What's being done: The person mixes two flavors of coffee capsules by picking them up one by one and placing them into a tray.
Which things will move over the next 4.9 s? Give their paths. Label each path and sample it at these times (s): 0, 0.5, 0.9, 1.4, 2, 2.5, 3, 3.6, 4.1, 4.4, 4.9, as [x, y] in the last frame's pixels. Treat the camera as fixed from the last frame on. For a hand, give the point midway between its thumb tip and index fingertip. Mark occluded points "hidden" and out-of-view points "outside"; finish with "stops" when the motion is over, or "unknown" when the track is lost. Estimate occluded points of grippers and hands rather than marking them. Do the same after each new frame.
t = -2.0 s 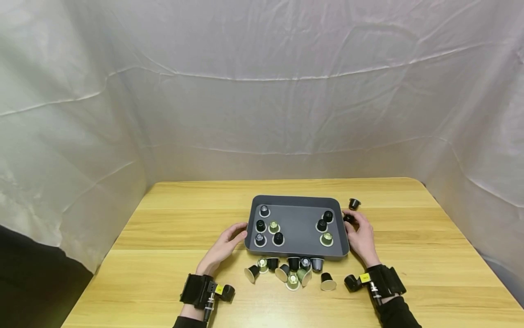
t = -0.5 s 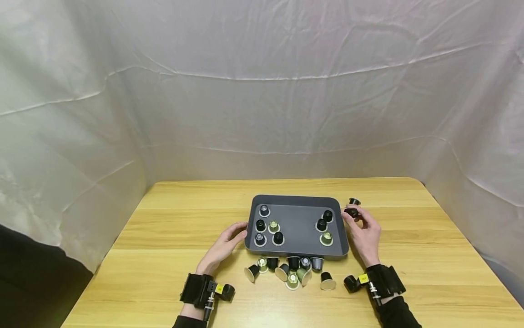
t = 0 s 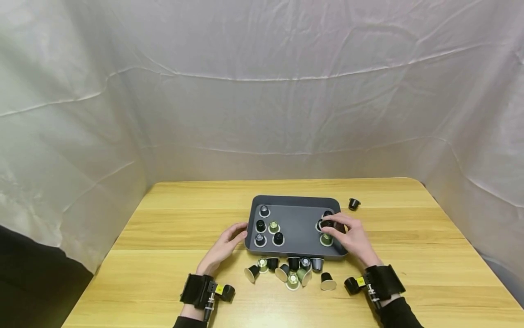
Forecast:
black coffee capsule: [327, 224] [319, 238] stops
left hand: [244, 229] [245, 228] [245, 229] [245, 229] [244, 228] [243, 225] [252, 228] [260, 258] [254, 265] [254, 270] [252, 271]
right hand: [321, 226] [313, 238] [314, 233] [350, 215] [345, 216] stops

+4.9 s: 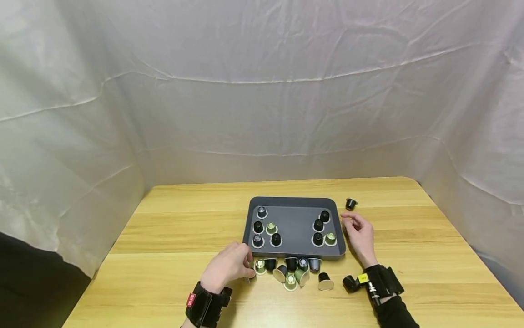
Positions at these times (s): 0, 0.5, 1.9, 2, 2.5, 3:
black coffee capsule: [251, 272] [247, 277] [241, 263] [242, 262] [255, 234] [263, 209]
left hand: [250, 273] [245, 278] [243, 269] [244, 266] [257, 236] [265, 207]

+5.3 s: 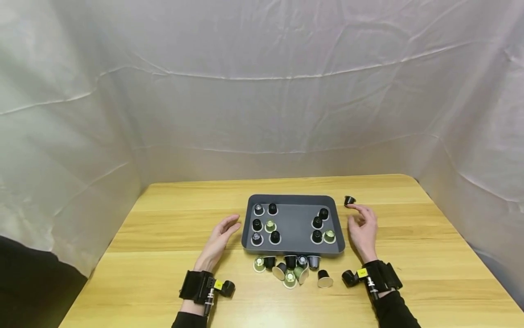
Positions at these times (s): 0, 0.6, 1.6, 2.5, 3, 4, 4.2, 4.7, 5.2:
black coffee capsule: [350, 200] [350, 200] [350, 201] [351, 200] [351, 201] [346, 212] [345, 213] [353, 214] [353, 213]
right hand: [346, 212] [340, 211] [335, 211] [333, 210] [335, 210] [339, 210] [338, 212] [343, 210] [343, 209]

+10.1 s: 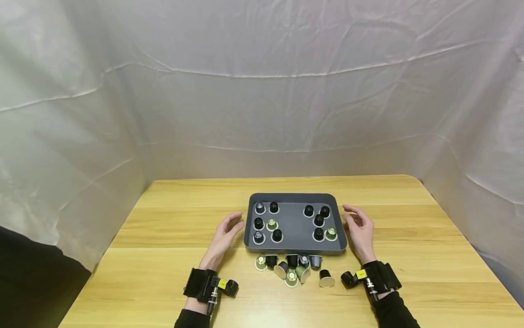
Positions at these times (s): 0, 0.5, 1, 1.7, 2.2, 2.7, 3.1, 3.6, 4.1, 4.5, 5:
left hand: [240, 219] [239, 215] [247, 214] [256, 221] [262, 240] [262, 254] [261, 255] [260, 258] [261, 263] [261, 264] [260, 269]

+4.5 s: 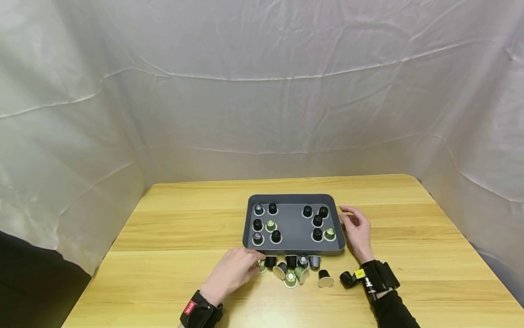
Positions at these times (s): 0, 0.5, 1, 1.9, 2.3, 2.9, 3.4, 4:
green coffee capsule: [260, 264] [261, 266] [257, 265] [264, 253] [266, 242] [268, 228] [272, 222] [279, 221]
left hand: [260, 265] [259, 270] [257, 267] [264, 254] [267, 243] [269, 229] [273, 223] [280, 222]

